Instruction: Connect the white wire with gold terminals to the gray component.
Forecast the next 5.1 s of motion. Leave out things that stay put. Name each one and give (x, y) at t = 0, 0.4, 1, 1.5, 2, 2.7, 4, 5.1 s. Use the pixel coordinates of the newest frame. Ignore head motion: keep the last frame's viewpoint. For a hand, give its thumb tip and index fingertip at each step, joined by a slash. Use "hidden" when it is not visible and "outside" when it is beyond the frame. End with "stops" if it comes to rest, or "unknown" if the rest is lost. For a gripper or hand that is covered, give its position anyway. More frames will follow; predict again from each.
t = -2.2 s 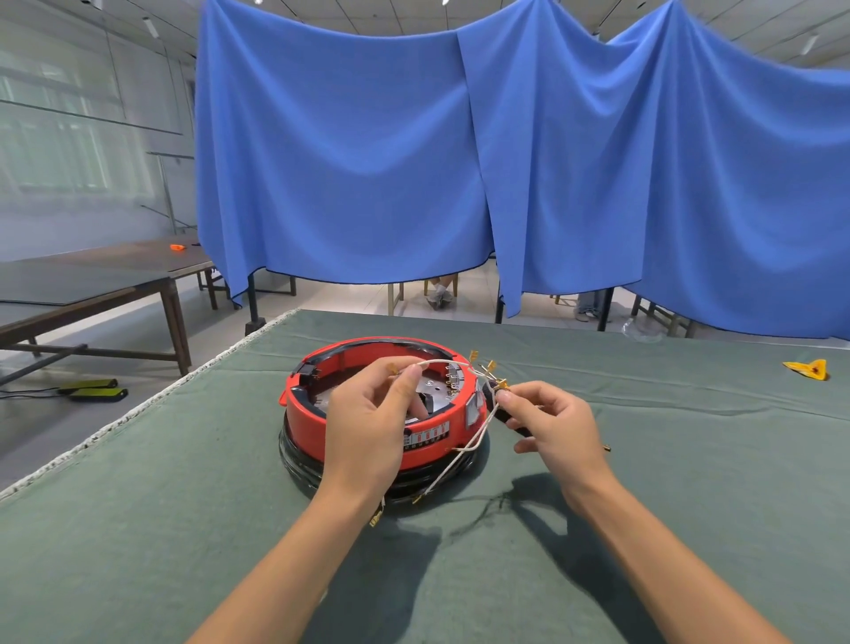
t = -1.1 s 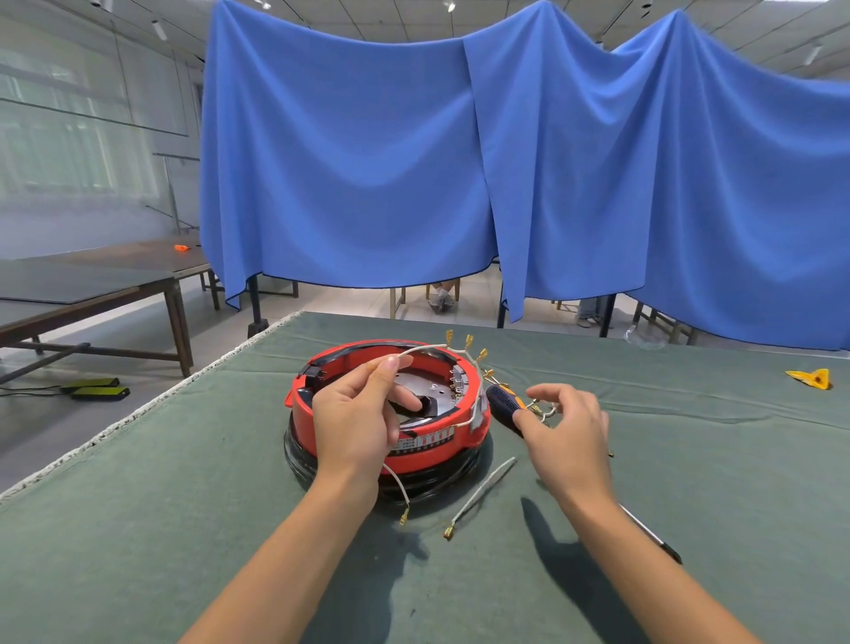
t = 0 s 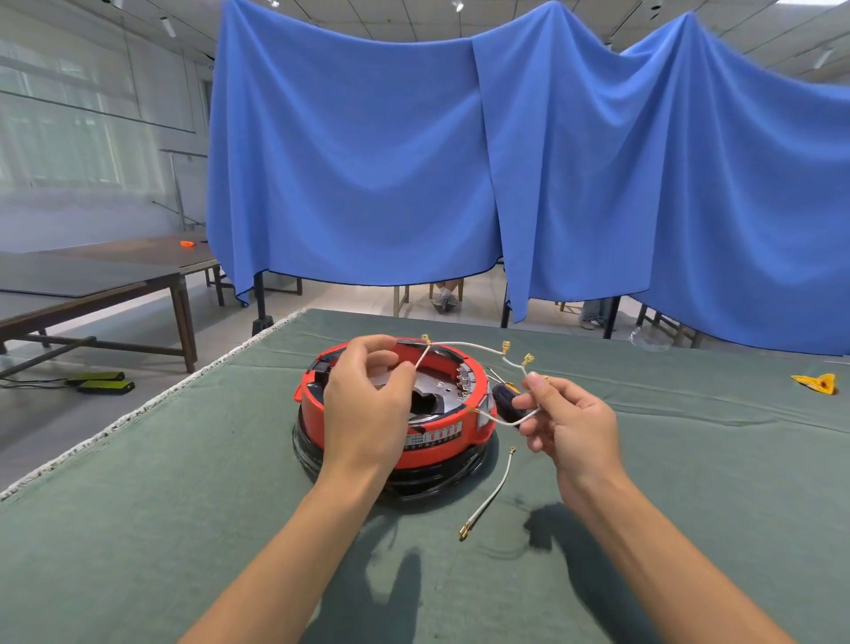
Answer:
white wire with several gold terminals: (478, 347) (503, 319) (465, 338) (442, 374) (459, 411) (460, 439) (464, 440) (470, 436)
round red and black cooker base: (396, 418) (392, 417) (405, 446) (405, 446) (405, 446) (409, 457) stops
left hand: (406, 360)/(405, 347) (449, 413)/(446, 406) (439, 381)/(442, 402) (441, 328)/(431, 311) (437, 377)/(442, 385) (464, 408)/(468, 407) (447, 389)/(457, 399) (460, 407)/(461, 410)
right hand: (524, 376)/(522, 388) (529, 382)/(526, 384) (500, 384)/(494, 394) (440, 368)/(441, 368) (448, 389)/(449, 390) (484, 375)/(485, 363) (484, 377)/(475, 379) (483, 377)/(475, 381)

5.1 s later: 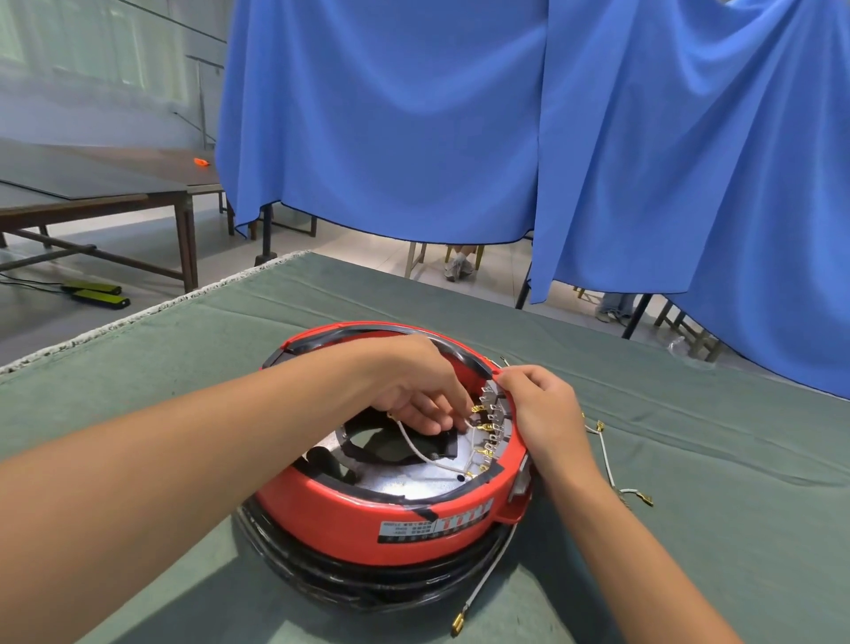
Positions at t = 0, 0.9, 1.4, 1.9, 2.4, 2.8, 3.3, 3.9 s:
right hand: (500, 375)/(489, 378) (502, 372)/(489, 376) (501, 375)/(488, 379) (500, 373)/(488, 377) (500, 373)/(488, 377) (501, 375)/(490, 382) (507, 364)/(516, 376) (507, 364)/(529, 383)

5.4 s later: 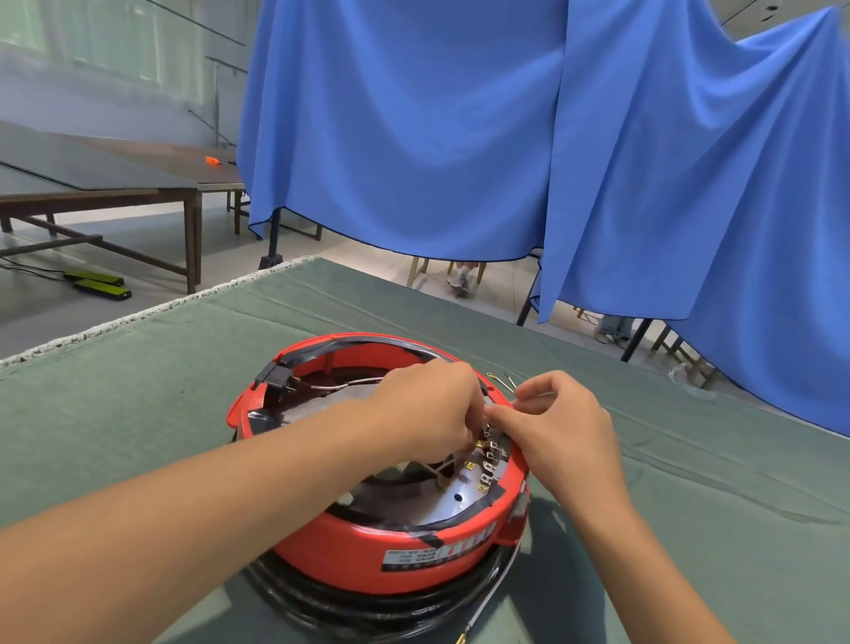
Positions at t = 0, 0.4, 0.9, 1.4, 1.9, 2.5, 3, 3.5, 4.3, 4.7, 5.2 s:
left hand: (471, 424)/(481, 428) (463, 414)/(472, 415) (461, 418)/(471, 420) (462, 415)/(468, 409) (464, 416)/(465, 411) (465, 417)/(469, 408) (469, 419)/(474, 412) (462, 423)/(476, 427) stops
right hand: (483, 403)/(512, 395) (484, 402)/(510, 401) (486, 398)/(512, 402) (485, 394)/(513, 396) (489, 390)/(513, 395) (490, 391)/(513, 400) (492, 392)/(515, 405) (488, 395)/(511, 399) (490, 391)/(529, 441) stops

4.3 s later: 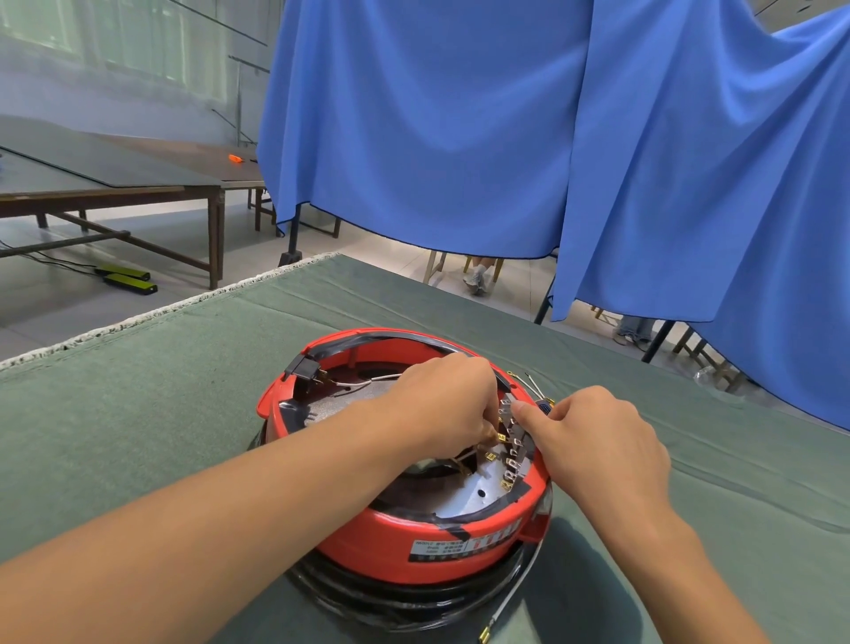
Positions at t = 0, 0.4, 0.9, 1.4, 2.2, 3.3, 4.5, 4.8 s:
left hand: (496, 426)/(497, 422) (490, 422)/(496, 424) (492, 423)/(498, 422) (497, 420)/(501, 421) (492, 425)/(496, 426) (499, 426)/(498, 429) (498, 430)/(495, 446) (496, 428)/(493, 444)

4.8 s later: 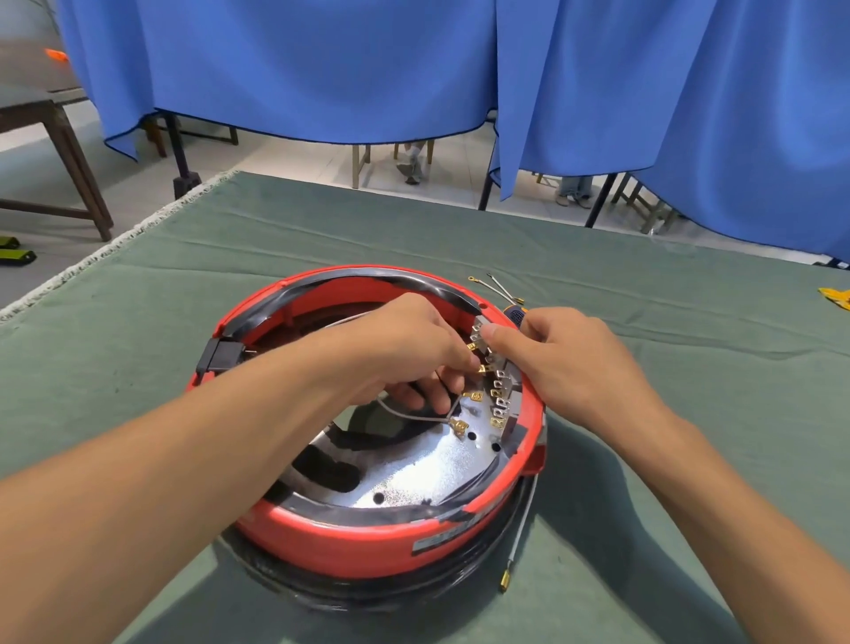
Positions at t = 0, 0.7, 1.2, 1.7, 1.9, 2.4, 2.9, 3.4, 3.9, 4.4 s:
white wire with several gold terminals: (460, 397) (461, 401) (467, 411) (469, 409) (466, 409) (465, 402) (467, 406) (478, 408) (470, 393) (465, 366)
round red and black cooker base: (369, 433) (372, 433) (372, 434) (374, 434) (373, 433) (373, 433) (372, 436) (369, 437) (369, 434) (382, 406)
left hand: (473, 358)/(473, 377) (473, 359)/(472, 377) (473, 358)/(477, 375) (473, 348)/(475, 381) (466, 340)/(469, 364) (486, 360)/(481, 364) (469, 359)/(476, 367) (476, 355)/(470, 363) (444, 315)/(449, 337) (450, 334)/(465, 343)
right hand: (480, 320)/(537, 358) (479, 320)/(537, 359) (482, 318)/(535, 359) (480, 316)/(533, 358) (477, 318)/(534, 359) (477, 318)/(534, 359) (477, 319)/(534, 358) (477, 317)/(538, 357) (475, 314)/(533, 354) (480, 309)/(516, 350)

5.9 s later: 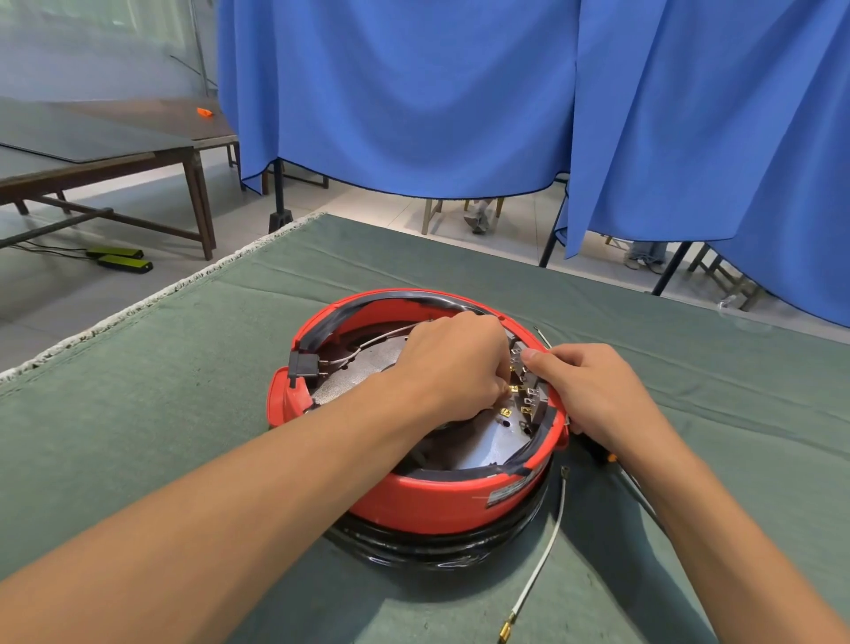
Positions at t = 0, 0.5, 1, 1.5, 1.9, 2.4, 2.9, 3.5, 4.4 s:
white wire with several gold terminals: (503, 409) (506, 408) (508, 410) (512, 411) (513, 412) (516, 410) (525, 410) (530, 418) (505, 432)
round red and black cooker base: (418, 425) (419, 425) (418, 425) (417, 424) (418, 425) (416, 425) (414, 423) (420, 438) (418, 445)
left hand: (507, 379)/(506, 372) (509, 375)/(507, 371) (507, 376)/(508, 375) (506, 372)/(508, 374) (510, 372)/(513, 371) (511, 378)/(513, 384) (511, 390)/(525, 396) (518, 401)/(526, 396) (506, 402)/(527, 409)
right hand: (521, 345)/(535, 385) (520, 340)/(533, 381) (527, 341)/(565, 391) (523, 341)/(564, 393) (524, 342)/(567, 392) (523, 344)/(563, 394) (517, 346)/(555, 383) (529, 378)/(561, 394) (534, 379)/(557, 393)

